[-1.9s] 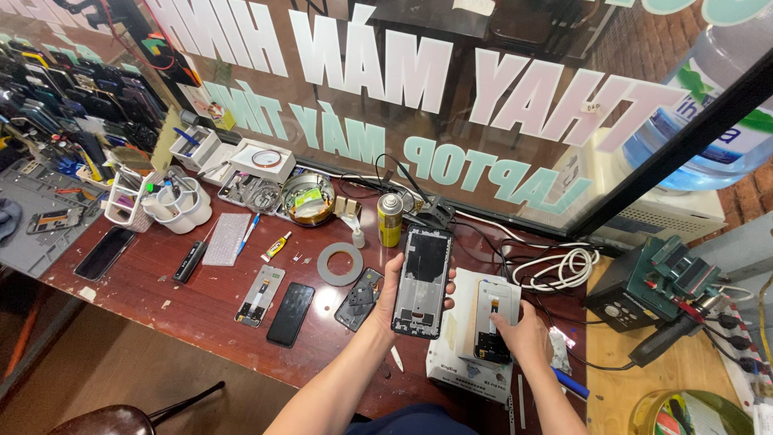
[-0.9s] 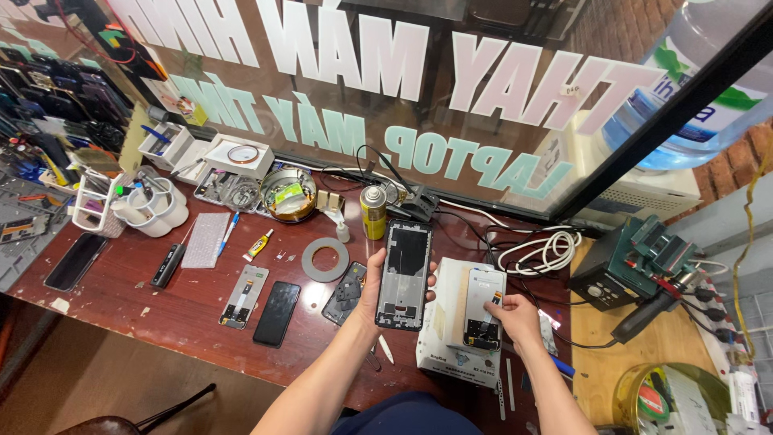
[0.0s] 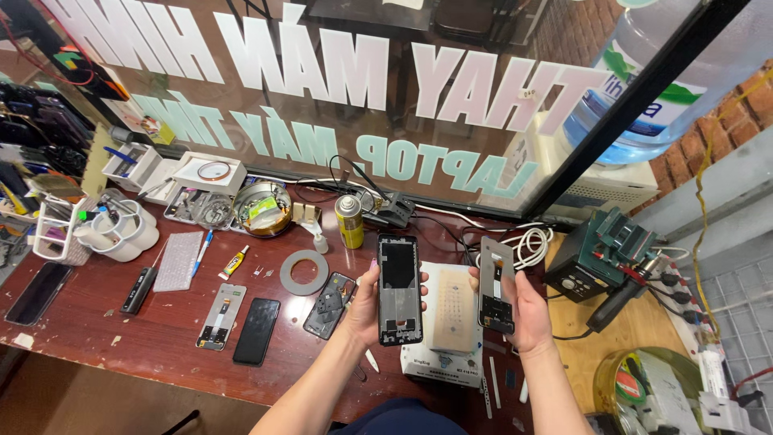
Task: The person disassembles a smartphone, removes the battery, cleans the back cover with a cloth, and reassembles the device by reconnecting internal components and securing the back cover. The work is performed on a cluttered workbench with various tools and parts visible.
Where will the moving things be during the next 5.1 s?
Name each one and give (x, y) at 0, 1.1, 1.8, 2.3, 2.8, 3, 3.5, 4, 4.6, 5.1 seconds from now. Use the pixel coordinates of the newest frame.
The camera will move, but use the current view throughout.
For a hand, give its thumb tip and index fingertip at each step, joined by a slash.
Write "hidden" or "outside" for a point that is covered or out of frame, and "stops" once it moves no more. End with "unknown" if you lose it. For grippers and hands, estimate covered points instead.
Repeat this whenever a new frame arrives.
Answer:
black smartphone chassis: (400, 290) (406, 295) (402, 277) (420, 286) (431, 297) (431, 298) (427, 297) (428, 299) (435, 301) (435, 301)
replacement phone screen: (496, 285) (478, 283) (462, 304) (450, 296) (449, 291) (448, 291) (447, 286) (440, 291) (444, 295) (441, 299)
left hand: (375, 264)/(415, 264) (386, 280)/(419, 267) (387, 268)/(401, 252) (410, 280)/(418, 258) (423, 298)/(429, 265) (424, 300)/(430, 266) (410, 294)/(426, 271) (419, 296)/(430, 266) (426, 298)/(436, 268) (426, 299)/(435, 268)
right hand: (522, 271)/(486, 261) (475, 272)/(472, 250) (450, 305)/(453, 270) (444, 302)/(448, 267) (440, 296)/(444, 260) (438, 296)/(441, 260) (441, 296)/(446, 258) (431, 303)/(438, 262) stops

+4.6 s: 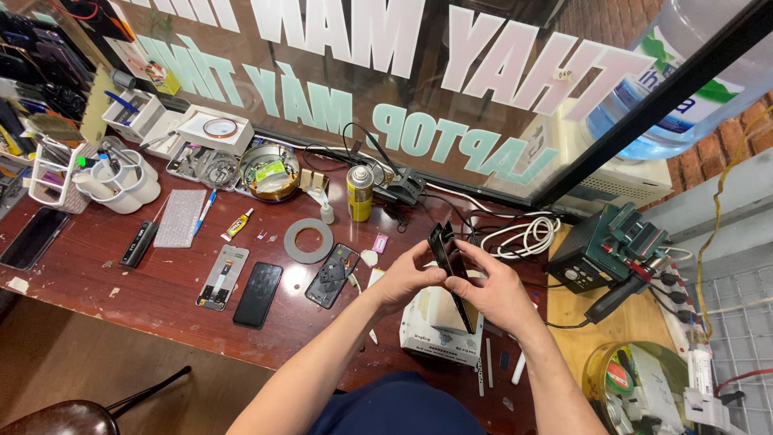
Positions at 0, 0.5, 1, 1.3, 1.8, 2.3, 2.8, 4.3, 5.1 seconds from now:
black smartphone chassis: (451, 278) (450, 278) (451, 280) (446, 282) (426, 266) (419, 256) (420, 254) (413, 267) (428, 256)
replacement phone screen: (459, 273) (456, 277) (454, 279) (448, 282) (426, 266) (419, 256) (420, 254) (413, 267) hidden
left hand: (443, 274)/(452, 245) (442, 276)/(451, 246) (443, 277)/(452, 248) (434, 267)/(448, 253) (403, 251)/(443, 236) (386, 235)/(434, 221) (389, 237)/(427, 225) (389, 253)/(432, 234) (431, 261)/(428, 238)
right hand: (449, 280)/(457, 241) (446, 283)/(454, 243) (444, 287)/(450, 246) (437, 282)/(448, 245) (414, 330)/(429, 253) (434, 309)/(435, 277) (428, 296)/(429, 278) (419, 304)/(428, 268) (426, 290)/(432, 264)

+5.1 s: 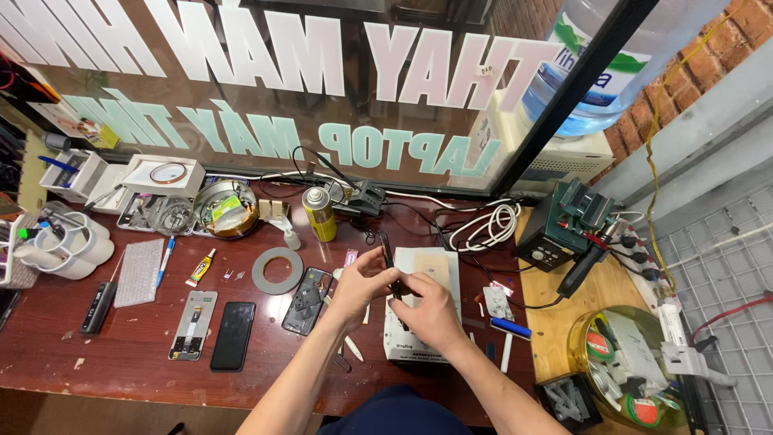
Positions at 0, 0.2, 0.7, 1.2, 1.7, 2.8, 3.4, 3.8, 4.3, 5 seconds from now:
black smartphone chassis: (391, 268) (401, 274) (417, 278) (418, 282) (437, 261) (433, 305) (435, 293) (437, 300) stops
left hand: (395, 273)/(390, 250) (408, 269)/(399, 247) (377, 256)/(385, 251) (400, 277)/(410, 276) (419, 274)/(408, 262) (432, 299)/(430, 282) (430, 303)/(436, 291) (433, 305)/(432, 295) (435, 308)/(438, 299) (433, 310)/(436, 301)
right hand: (393, 303)/(395, 276) (404, 296)/(405, 270) (430, 288)/(419, 276) (437, 289)/(420, 283) (441, 280)/(438, 268) (475, 298)/(474, 293) (447, 301)/(450, 298) (450, 301)/(451, 297) (467, 306)/(469, 300) (456, 317)/(448, 302)

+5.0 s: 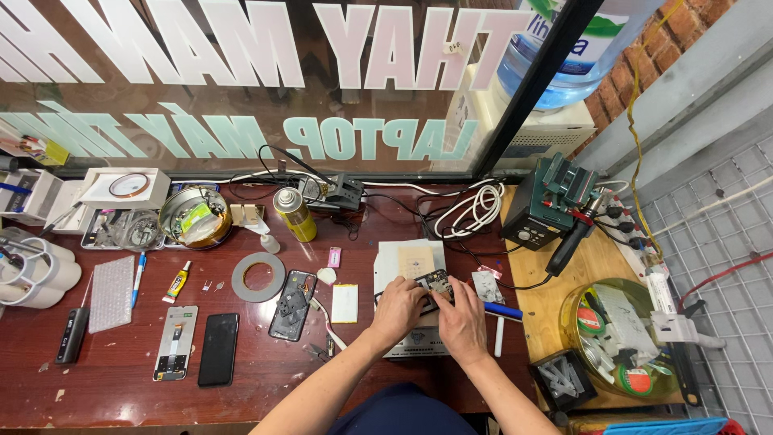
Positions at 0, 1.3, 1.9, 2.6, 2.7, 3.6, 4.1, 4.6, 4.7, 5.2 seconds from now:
left hand: (421, 302)/(424, 292) (422, 301)/(422, 293) (398, 312)/(407, 302) (404, 309)/(414, 297) (409, 308)/(418, 297) (429, 330)/(430, 288) (430, 328)/(430, 287) (419, 305)/(416, 280) (398, 288)/(398, 270) (413, 300)/(393, 265)

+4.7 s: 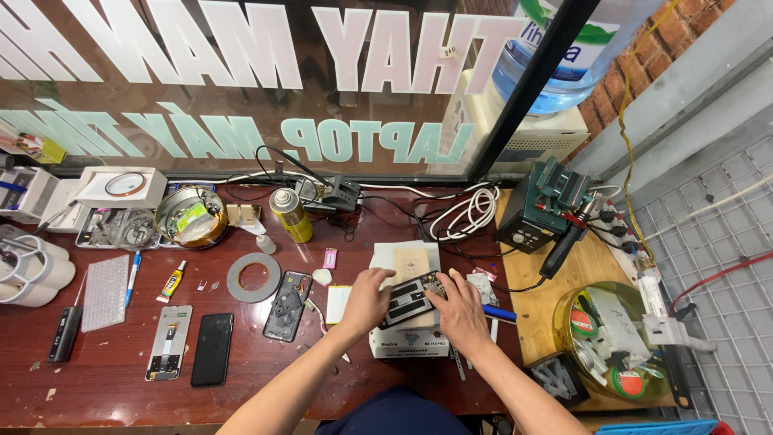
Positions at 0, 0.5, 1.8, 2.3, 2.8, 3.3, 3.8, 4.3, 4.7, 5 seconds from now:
black smartphone chassis: (411, 298) (412, 297) (424, 276) (419, 265) (309, 279) (188, 306) (181, 303) (183, 293) (201, 294) (207, 291)
replacement phone screen: hidden hidden hidden hidden (309, 279) (188, 306) (181, 303) (183, 293) (201, 294) (207, 291)
small white cleaning cloth: (482, 288) (482, 288) (486, 284) (458, 281) (400, 248) (249, 193) (261, 197) (253, 192) (191, 245) (182, 299)
yellow solvent can: (291, 215) (291, 215) (291, 215) (291, 215) (291, 215) (272, 209) (280, 215) (266, 211) (237, 212) (237, 212)
left hand: (393, 289)/(393, 270) (407, 301)/(388, 266) (422, 287)/(410, 286) (409, 273)/(409, 268) (304, 273)/(310, 263) (185, 301)/(193, 286) (176, 293)/(187, 279) (180, 287)/(187, 274) (196, 281)/(209, 268) (203, 277)/(220, 267)
right hand: (445, 303)/(429, 290) (443, 303)/(428, 292) (488, 282)/(491, 280) (461, 280)/(456, 271) (403, 239)/(401, 239) (269, 192)/(270, 186) (279, 194)/(275, 193) (271, 191)/(269, 188) (233, 238)/(230, 233) (224, 290)/(222, 286)

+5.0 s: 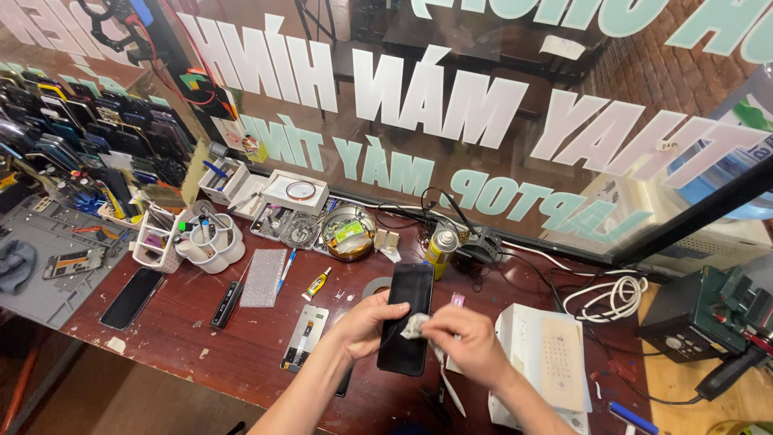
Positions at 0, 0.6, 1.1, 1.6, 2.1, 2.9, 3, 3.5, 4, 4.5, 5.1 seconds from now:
black smartphone chassis: (406, 319) (405, 323) (384, 312) (365, 324) (360, 317) (391, 310) (393, 312) (397, 317) (397, 303) (398, 291) (394, 298)
replacement phone screen: (406, 319) (405, 323) (384, 312) (365, 324) (360, 317) (391, 310) (393, 312) (397, 317) (397, 303) (398, 291) (394, 298)
small white cleaning cloth: (415, 326) (428, 296) (479, 315) (459, 245) (440, 236) (406, 262) (404, 266) (415, 296) (417, 314) (396, 345) (420, 337)
left hand: (408, 306)/(418, 299) (404, 309)/(415, 301) (380, 300)/(386, 293) (361, 316)/(364, 305) (356, 310)/(360, 299) (392, 303)/(393, 288) (392, 303)/(395, 287) (396, 310)/(404, 292) (397, 298)/(403, 284) (400, 285)/(399, 277) (394, 290)/(396, 283)
right hand: (430, 325)/(428, 320) (431, 300)/(428, 297) (474, 300)/(476, 300) (460, 244)/(459, 236) (449, 242)/(439, 237) (415, 255)/(413, 248) (408, 265)/(405, 260) (417, 293)/(415, 290) (420, 312)/(419, 305) (404, 348)/(403, 341) (423, 334)/(422, 328)

